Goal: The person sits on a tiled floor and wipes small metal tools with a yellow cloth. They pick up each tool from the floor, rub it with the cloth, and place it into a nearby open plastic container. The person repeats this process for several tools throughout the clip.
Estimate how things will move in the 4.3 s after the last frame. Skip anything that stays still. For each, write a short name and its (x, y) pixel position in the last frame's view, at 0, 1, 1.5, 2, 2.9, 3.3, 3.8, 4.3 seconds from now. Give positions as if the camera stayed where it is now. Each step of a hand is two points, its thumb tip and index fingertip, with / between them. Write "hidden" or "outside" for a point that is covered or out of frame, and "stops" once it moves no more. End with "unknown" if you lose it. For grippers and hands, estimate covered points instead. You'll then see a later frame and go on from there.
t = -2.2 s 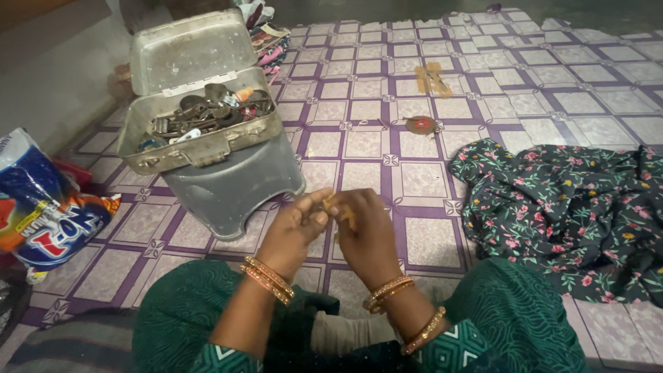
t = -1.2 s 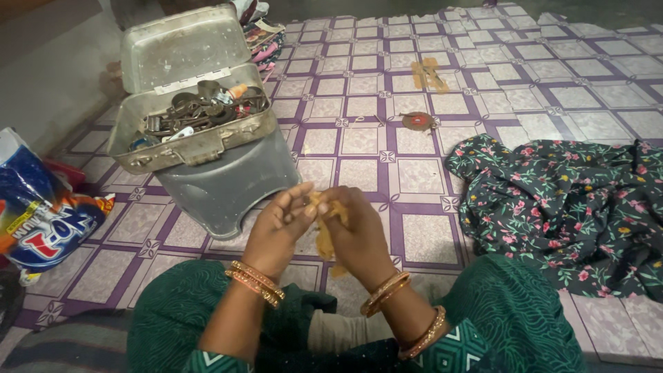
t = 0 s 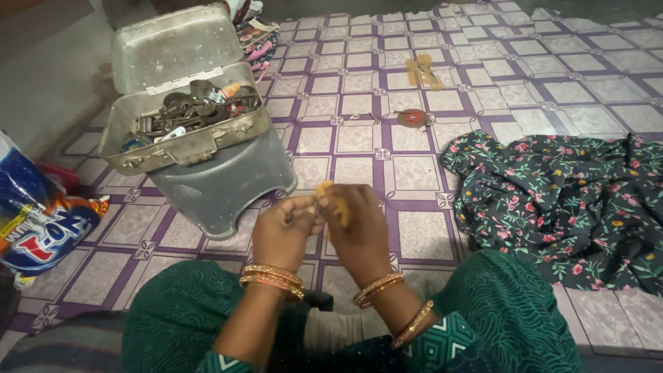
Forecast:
yellow cloth: (335, 205) (338, 222) (326, 230) (327, 228) (314, 221) (331, 226) (336, 216) (323, 216)
small flat silver metal plate: (315, 206) (323, 210) (317, 204) (312, 210) (292, 203) (316, 223) (317, 209) (306, 215)
left hand: (311, 211)/(314, 202) (316, 219)/(305, 188) (306, 207)/(311, 198) (306, 206)/(310, 198) (290, 213)/(285, 199) (315, 214)/(316, 208) (309, 213)/(308, 213) (303, 215)/(296, 199)
right hand: (325, 203)/(331, 192) (337, 205)/(338, 196) (330, 202)/(333, 194) (322, 206)/(326, 196) (302, 222)/(306, 209) (322, 206)/(324, 197) (328, 203)/(331, 190) (328, 223)/(316, 202)

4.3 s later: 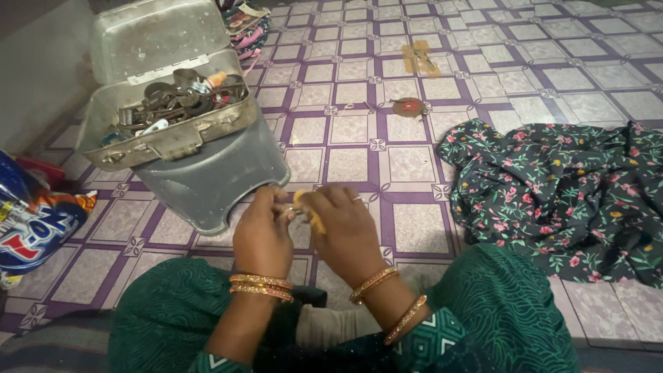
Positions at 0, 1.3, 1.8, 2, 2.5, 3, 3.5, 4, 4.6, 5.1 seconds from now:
yellow cloth: (311, 212) (314, 210) (319, 221) (317, 219) (295, 205) (222, 175) (136, 121) (141, 123) (298, 175) (357, 193)
small flat silver metal plate: (293, 211) (295, 206) (309, 200) (306, 198) (274, 202) hidden hidden hidden hidden hidden
left hand: (290, 211)/(282, 195) (293, 206)/(286, 186) (300, 207)/(295, 202) (296, 205)/(291, 199) (266, 205)/(265, 198) (206, 187)/(198, 171) (130, 132)/(100, 117) (108, 115)/(103, 109) (282, 175)/(282, 155) (335, 203)/(334, 189)
right hand: (316, 220)/(303, 198) (311, 213)/(303, 193) (321, 193)/(320, 187) (320, 192)/(318, 187) (287, 209)/(284, 185) (214, 179)/(208, 162) (137, 129)/(120, 102) (136, 123)/(131, 100) (288, 171)/(285, 153) (348, 194)/(350, 183)

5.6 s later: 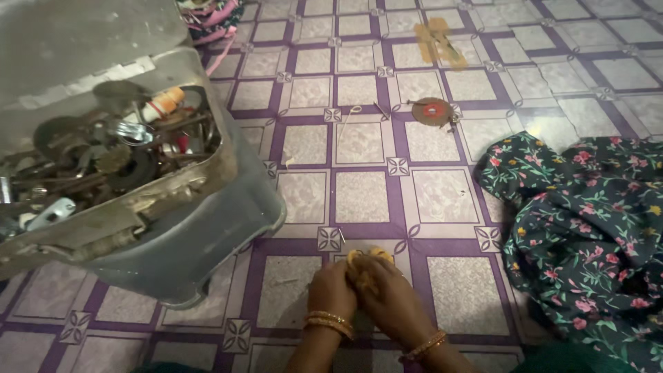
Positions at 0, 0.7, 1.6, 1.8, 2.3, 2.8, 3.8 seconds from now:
yellow cloth: (367, 266) (365, 267) (362, 339) outside outside outside outside
left hand: (347, 280)/(348, 275) (351, 263)/(340, 261) (336, 278)/(336, 277) (332, 293)/(333, 292) (328, 322)/(331, 318) (349, 328)/(342, 321) (342, 326)/(348, 316)
right hand: (358, 285)/(358, 256) (367, 274)/(366, 255) (366, 343)/(370, 310) outside/(373, 339) outside outside outside

